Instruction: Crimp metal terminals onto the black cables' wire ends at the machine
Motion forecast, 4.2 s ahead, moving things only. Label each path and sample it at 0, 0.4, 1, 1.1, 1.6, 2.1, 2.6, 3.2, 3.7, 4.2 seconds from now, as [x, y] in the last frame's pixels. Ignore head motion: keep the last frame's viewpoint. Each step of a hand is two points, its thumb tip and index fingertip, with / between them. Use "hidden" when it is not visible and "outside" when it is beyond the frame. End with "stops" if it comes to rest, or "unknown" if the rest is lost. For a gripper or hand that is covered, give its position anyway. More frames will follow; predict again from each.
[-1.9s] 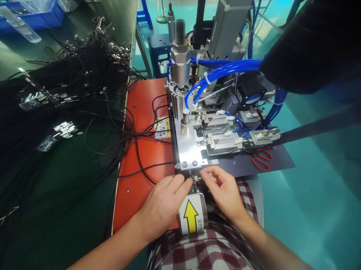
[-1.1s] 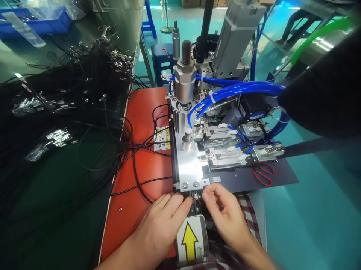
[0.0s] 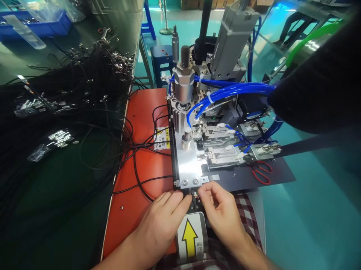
right hand: [201, 190]/[200, 199] [202, 190]/[201, 199] [199, 187]/[200, 197] [200, 186]/[201, 197] [201, 200]/[200, 206] [201, 194]/[202, 201] [203, 189]/[202, 197] [200, 188]/[202, 197] [201, 188]/[202, 198] [202, 191]/[202, 200]

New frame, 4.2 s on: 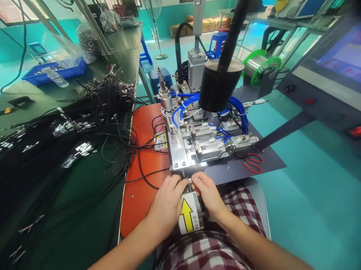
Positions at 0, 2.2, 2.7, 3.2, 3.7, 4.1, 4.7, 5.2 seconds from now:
black cable with stripped wire ends: hidden [101, 221] [140, 212] [125, 200] [127, 190] [131, 188] stops
left hand: [180, 190]/[190, 183] [126, 210]/[138, 197] [144, 207]/[148, 202] [183, 202]/[189, 192] [196, 196]/[189, 200] [195, 193]/[192, 194] [188, 191]/[188, 197] [191, 192]/[189, 198]
right hand: [191, 174]/[194, 184] [200, 215]/[197, 210] [180, 213]/[176, 219] [190, 196]/[187, 194] [192, 196]/[196, 199] [191, 192]/[196, 200] [190, 195]/[197, 204] [191, 196]/[197, 207]

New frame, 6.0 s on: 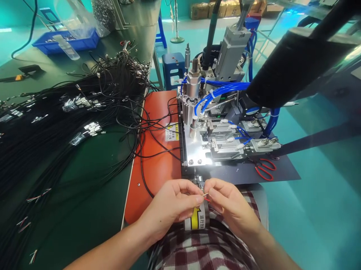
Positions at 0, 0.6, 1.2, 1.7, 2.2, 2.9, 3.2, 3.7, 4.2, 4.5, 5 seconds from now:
left hand: [208, 198]/[202, 199] [210, 216]/[200, 213] [207, 204]/[199, 205] [209, 206]/[201, 205] [210, 208]/[204, 206] [209, 203]/[204, 206] [210, 203]/[203, 205] [210, 203]/[204, 204] [208, 202]/[202, 204] [205, 199]/[201, 203] [205, 198]/[202, 202]
right hand: [206, 189]/[206, 197] [202, 198]/[206, 207] [208, 197]/[209, 202] [207, 199]/[211, 206] [213, 196]/[213, 202] [213, 193]/[215, 203] [211, 200]/[212, 204] [209, 199]/[211, 206] [210, 199]/[210, 199] [212, 202]/[209, 199] [212, 203]/[208, 201]

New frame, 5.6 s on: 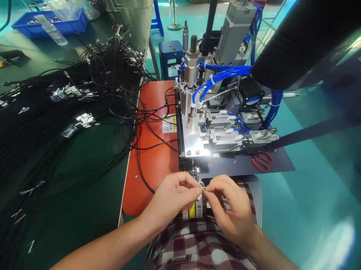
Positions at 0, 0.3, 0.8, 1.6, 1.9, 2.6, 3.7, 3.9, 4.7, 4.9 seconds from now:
black cable with stripped wire ends: [140, 170] [140, 169] [139, 169] [139, 169] [138, 169] [139, 167] [138, 167] [138, 166] [140, 159] [136, 158]
left hand: [204, 188]/[200, 191] [205, 188]/[201, 190] [201, 189]/[197, 193] [203, 190]/[198, 195] [200, 190]/[199, 195] [202, 190]/[197, 194] [203, 189]/[198, 194] [203, 191]/[200, 195] [197, 180]/[202, 177] [192, 178]/[202, 176]
right hand: [210, 190]/[208, 196] [210, 187]/[208, 194] [207, 185]/[206, 189] [204, 186]/[204, 191] [202, 184]/[206, 194] [203, 184]/[205, 191] [206, 185]/[206, 193] [205, 184]/[208, 194] [210, 173]/[211, 182] [205, 168]/[208, 176]

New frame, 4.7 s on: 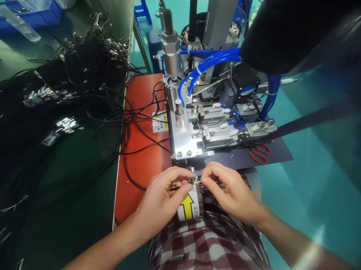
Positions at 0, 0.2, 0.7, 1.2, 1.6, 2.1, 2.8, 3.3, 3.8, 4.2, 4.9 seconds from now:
black cable with stripped wire ends: [125, 167] [122, 166] [118, 166] [118, 166] [119, 166] [118, 166] [119, 165] stops
left hand: [190, 183]/[195, 179] [186, 181]/[196, 177] [183, 177]/[191, 172] [184, 177]/[192, 171] [185, 178]/[191, 172] [184, 177]/[191, 171] [184, 178]/[191, 174] [184, 177]/[192, 172] [183, 179]/[192, 171] [179, 177]/[191, 173] [178, 178]/[192, 172]
right hand: [204, 174]/[205, 185] [199, 169]/[203, 177] [197, 167]/[198, 174] [198, 167]/[199, 174] [199, 167]/[199, 173] [200, 168]/[199, 172] [199, 168]/[199, 173] [199, 168]/[197, 172] [198, 165]/[200, 171] [195, 165]/[198, 173] [198, 168]/[198, 173]

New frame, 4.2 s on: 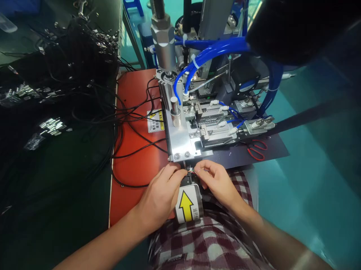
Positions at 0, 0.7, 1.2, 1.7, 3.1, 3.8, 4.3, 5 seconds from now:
black cable with stripped wire ends: [112, 169] [111, 168] [111, 169] [109, 169] [106, 170] [108, 170] [104, 174] [100, 180]
left hand: [177, 179]/[190, 175] [176, 180]/[190, 174] [178, 183]/[188, 174] [179, 184]/[189, 174] [179, 184]/[189, 173] [179, 181]/[189, 170] [178, 182]/[188, 173] [165, 198]/[176, 179]
right hand: [193, 167]/[197, 174] [196, 169]/[197, 174] [194, 168]/[196, 175] [198, 174]/[196, 177] [195, 163]/[197, 173] [195, 164]/[197, 174] [194, 163]/[197, 175] [206, 165]/[200, 171]

